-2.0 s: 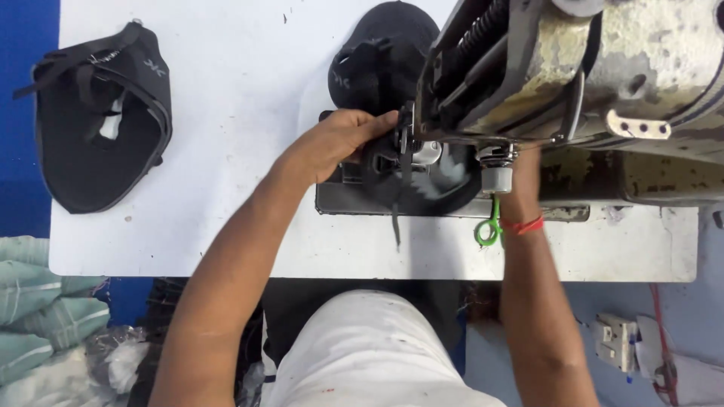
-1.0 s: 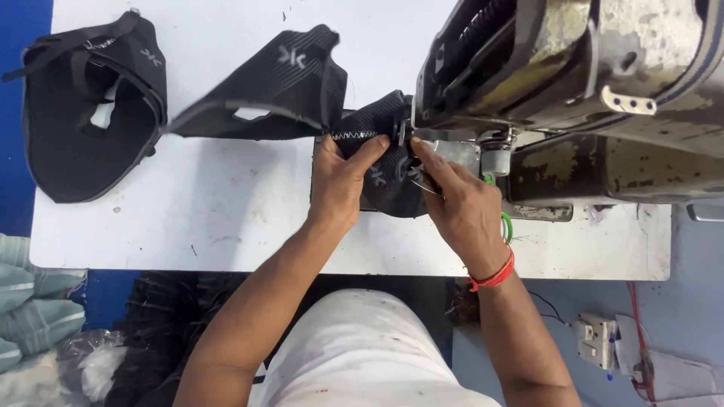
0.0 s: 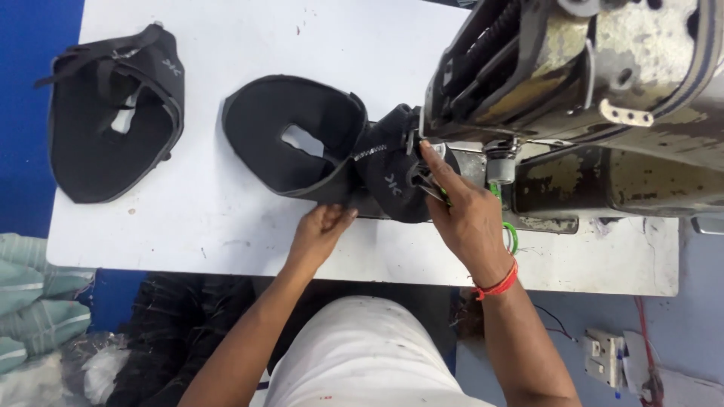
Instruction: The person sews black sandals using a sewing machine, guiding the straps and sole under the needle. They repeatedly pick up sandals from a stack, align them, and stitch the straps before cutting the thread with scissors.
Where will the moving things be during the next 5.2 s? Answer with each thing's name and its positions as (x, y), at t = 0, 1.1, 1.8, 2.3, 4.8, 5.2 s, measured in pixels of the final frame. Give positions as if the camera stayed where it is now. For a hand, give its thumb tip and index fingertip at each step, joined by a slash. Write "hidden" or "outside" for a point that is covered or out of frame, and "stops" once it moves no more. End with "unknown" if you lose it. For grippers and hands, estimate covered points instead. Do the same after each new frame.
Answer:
black shoe upper: (294, 136) (296, 112) (372, 29) stops
black shoe upper: (395, 165) (392, 140) (394, 153) (385, 160) (423, 200) (418, 202)
small metal thread snips: (434, 191) hidden (396, 234) (428, 219) hidden (468, 287)
left hand: (354, 213)/(347, 218) (312, 181)/(299, 154) (365, 127)/(376, 134) (385, 194)/(385, 182) (415, 178)/(413, 175) (433, 189)/(430, 176)
right hand: (430, 193)/(425, 138) (349, 170)/(380, 171) (384, 235)/(396, 205) (428, 210)/(431, 174) outside (468, 241)/(469, 225)

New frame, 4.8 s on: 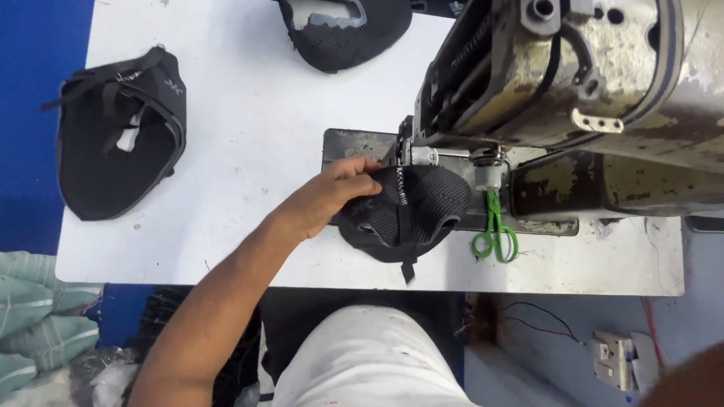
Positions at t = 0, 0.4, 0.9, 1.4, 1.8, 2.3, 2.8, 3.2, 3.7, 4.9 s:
black shoe upper: (402, 210) (394, 213) (394, 206) (396, 205) (397, 209) (392, 208) (389, 208) (387, 209) (388, 200) (390, 185)
small metal thread snips: hidden (449, 296) (431, 245) (428, 231) (462, 195) (457, 186) (454, 175) (437, 173) hidden hidden
left hand: (391, 190)/(393, 186) (406, 201)/(407, 187) (391, 201)/(391, 190) (396, 193)/(383, 203) (394, 192)/(391, 191) (390, 195)/(382, 194) (386, 197)/(374, 198) (386, 187)/(377, 195) (385, 180)/(375, 187) (385, 171)/(369, 147)
right hand: (718, 264)/(718, 270) (449, 250)/(447, 235) (399, 231)/(398, 230) (402, 219)/(396, 226) (426, 196)/(443, 178) (419, 192)/(435, 177) (414, 188)/(431, 172) (429, 187)/(401, 173) (409, 169)/(413, 154) (435, 160)/(438, 148)

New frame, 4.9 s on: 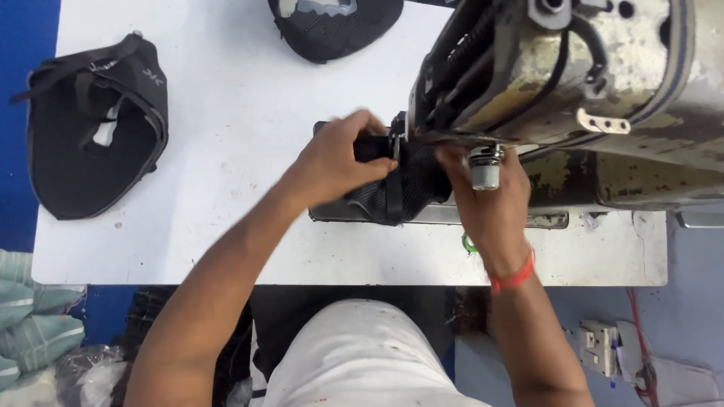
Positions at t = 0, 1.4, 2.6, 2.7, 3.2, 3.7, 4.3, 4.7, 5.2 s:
black shoe upper: (398, 181) (390, 178) (393, 179) (392, 175) (388, 158) (390, 158) (393, 171) (389, 159) (389, 159)
small metal thread snips: hidden (423, 243) (449, 228) (447, 224) (444, 185) (448, 181) (439, 204) (436, 199) (431, 189)
left hand: (392, 166)/(376, 140) (384, 213)/(372, 156) (393, 204)/(376, 155) (394, 198)/(376, 150) (397, 161)/(372, 121) (401, 165)/(375, 115) (383, 112)/(376, 93) (390, 154)/(388, 131) (399, 161)/(391, 132)
right hand: (446, 156)/(450, 144) (423, 217)/(401, 205) (421, 210)/(421, 191) (423, 205)/(420, 186) (422, 167)/(421, 148) (423, 164)/(423, 145) (455, 172)/(443, 193) (477, 177)/(485, 166) (432, 190)/(431, 142)

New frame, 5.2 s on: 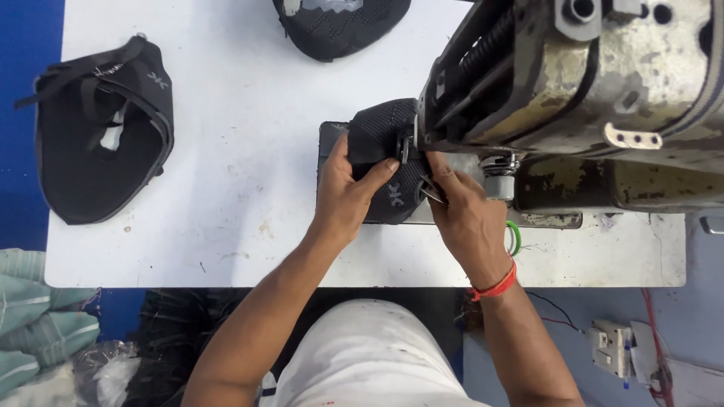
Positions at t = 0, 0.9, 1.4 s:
small metal thread snips: (431, 190) (428, 191) (467, 210)
left hand: (397, 163)/(389, 133) (395, 151)/(386, 127) (373, 132)/(380, 122)
right hand: (432, 190)/(430, 143) (429, 193)/(433, 144) (448, 196)/(456, 161)

